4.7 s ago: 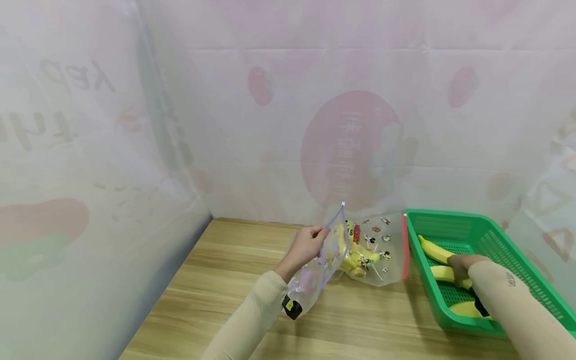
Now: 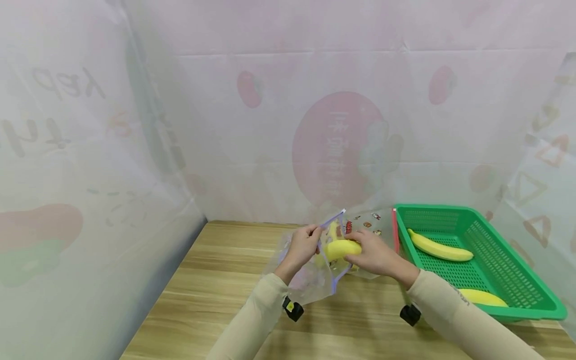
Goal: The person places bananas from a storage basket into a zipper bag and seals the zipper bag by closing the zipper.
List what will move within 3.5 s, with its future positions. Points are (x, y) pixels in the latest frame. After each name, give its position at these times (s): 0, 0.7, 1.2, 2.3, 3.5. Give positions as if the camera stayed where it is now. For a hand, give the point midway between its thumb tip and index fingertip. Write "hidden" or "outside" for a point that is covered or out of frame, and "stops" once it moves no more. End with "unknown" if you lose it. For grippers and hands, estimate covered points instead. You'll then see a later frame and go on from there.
yellow banana: (344, 249) (336, 251) (325, 262) (313, 266) (305, 275)
right hand: (337, 247) (330, 249) (327, 262) (316, 260) (328, 246)

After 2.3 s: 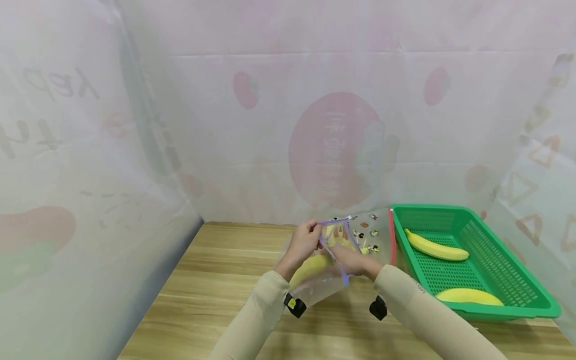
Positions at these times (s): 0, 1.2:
yellow banana: (311, 267) (302, 276)
right hand: (314, 261) (326, 246)

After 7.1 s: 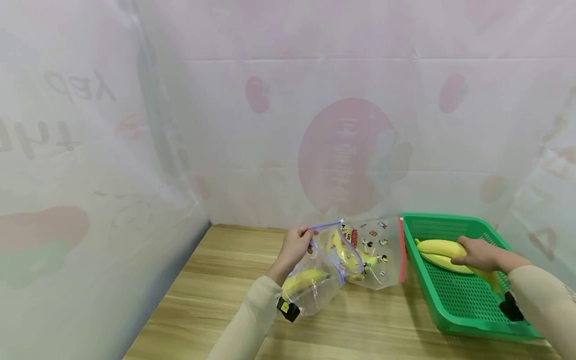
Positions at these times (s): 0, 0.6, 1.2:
yellow banana: (464, 253) (450, 244) (421, 243)
right hand: (444, 255) (430, 245) (401, 240)

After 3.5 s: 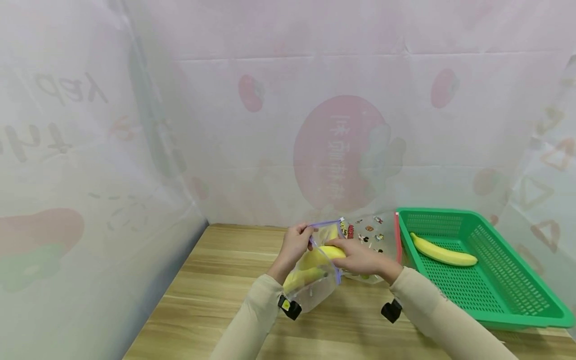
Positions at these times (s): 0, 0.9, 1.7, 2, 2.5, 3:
yellow banana: (325, 255) (315, 259) (310, 261) stops
right hand: (318, 252) (312, 253) (305, 249) (307, 253) (308, 259) (311, 265)

